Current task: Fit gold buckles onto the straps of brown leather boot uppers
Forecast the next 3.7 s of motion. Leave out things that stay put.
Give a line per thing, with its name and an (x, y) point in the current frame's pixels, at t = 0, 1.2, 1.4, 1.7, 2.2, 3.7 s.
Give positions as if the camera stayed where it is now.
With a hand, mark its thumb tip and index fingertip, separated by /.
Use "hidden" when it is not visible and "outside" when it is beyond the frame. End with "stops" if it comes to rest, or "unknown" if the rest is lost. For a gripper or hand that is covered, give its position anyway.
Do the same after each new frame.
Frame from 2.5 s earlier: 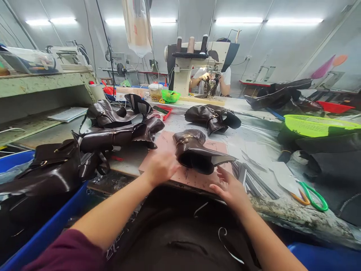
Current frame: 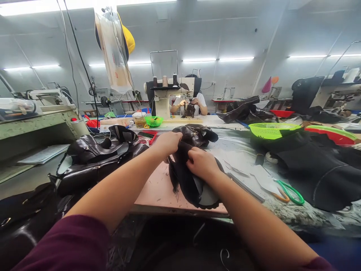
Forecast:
left hand: (174, 144)/(179, 142) (186, 157)/(190, 157) (172, 167)/(178, 159) (181, 175)/(186, 176) unknown
right hand: (189, 158)/(189, 159) (190, 181)/(188, 173) (190, 193)/(184, 178) (194, 187)/(193, 176) (193, 178)/(193, 174) (196, 195)/(198, 197)

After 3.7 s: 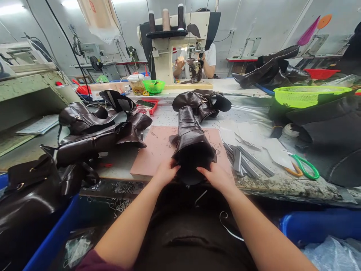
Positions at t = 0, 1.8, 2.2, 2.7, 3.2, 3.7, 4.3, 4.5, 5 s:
brown leather boot upper: (192, 145) (191, 138) (189, 141) (188, 141) (186, 143) (185, 149) (197, 148) (197, 147) (197, 150)
left hand: (179, 166)/(180, 167) (173, 174)/(181, 170) (180, 160)/(183, 157) (177, 162)/(180, 155) (173, 147)/(172, 138) (197, 176)/(201, 177) (193, 187)/(196, 173) (196, 189)/(199, 177) (212, 189)/(207, 172)

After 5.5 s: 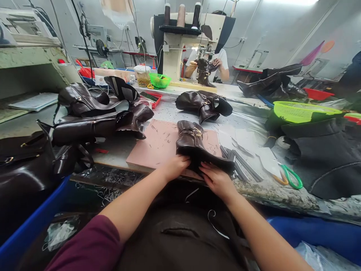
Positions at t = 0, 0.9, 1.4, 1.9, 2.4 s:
brown leather boot upper: (196, 147) (195, 148) (193, 143) (195, 143) (201, 151)
left hand: (187, 165)/(190, 163) (196, 196)/(200, 169) (197, 160)/(197, 154) (195, 156)/(193, 151) (202, 138)/(199, 141)
right hand: (205, 174)/(198, 169) (222, 178)/(211, 171) (203, 160)/(193, 151) (205, 176)/(194, 169) (216, 160)/(207, 154)

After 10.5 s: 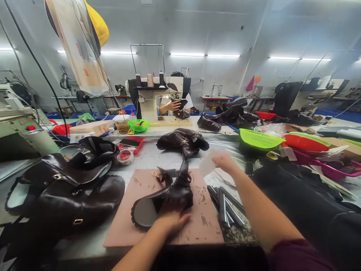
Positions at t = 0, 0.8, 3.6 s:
brown leather boot upper: (168, 197) (166, 201) (208, 195)
white stiffener insert: (208, 163) (168, 212) hidden
left hand: (189, 217)/(188, 201) (192, 242)/(187, 215) (199, 214)/(199, 209)
right hand: (211, 159)/(210, 161) (178, 209)/(171, 203) unknown

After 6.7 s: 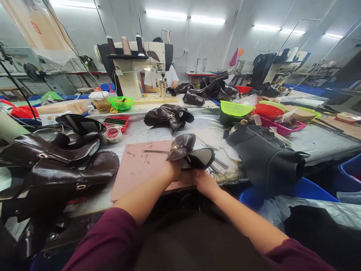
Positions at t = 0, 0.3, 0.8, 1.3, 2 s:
brown leather boot upper: (189, 153) (152, 156) (173, 146) (164, 157) hidden
left hand: (181, 155)/(181, 154) (174, 148)/(177, 149) (169, 152)/(175, 146) (171, 153)/(179, 146) unknown
right hand: (198, 180)/(190, 178) (193, 171)/(189, 161) (185, 159)/(189, 141) (183, 159)/(179, 142) (187, 158)/(183, 155)

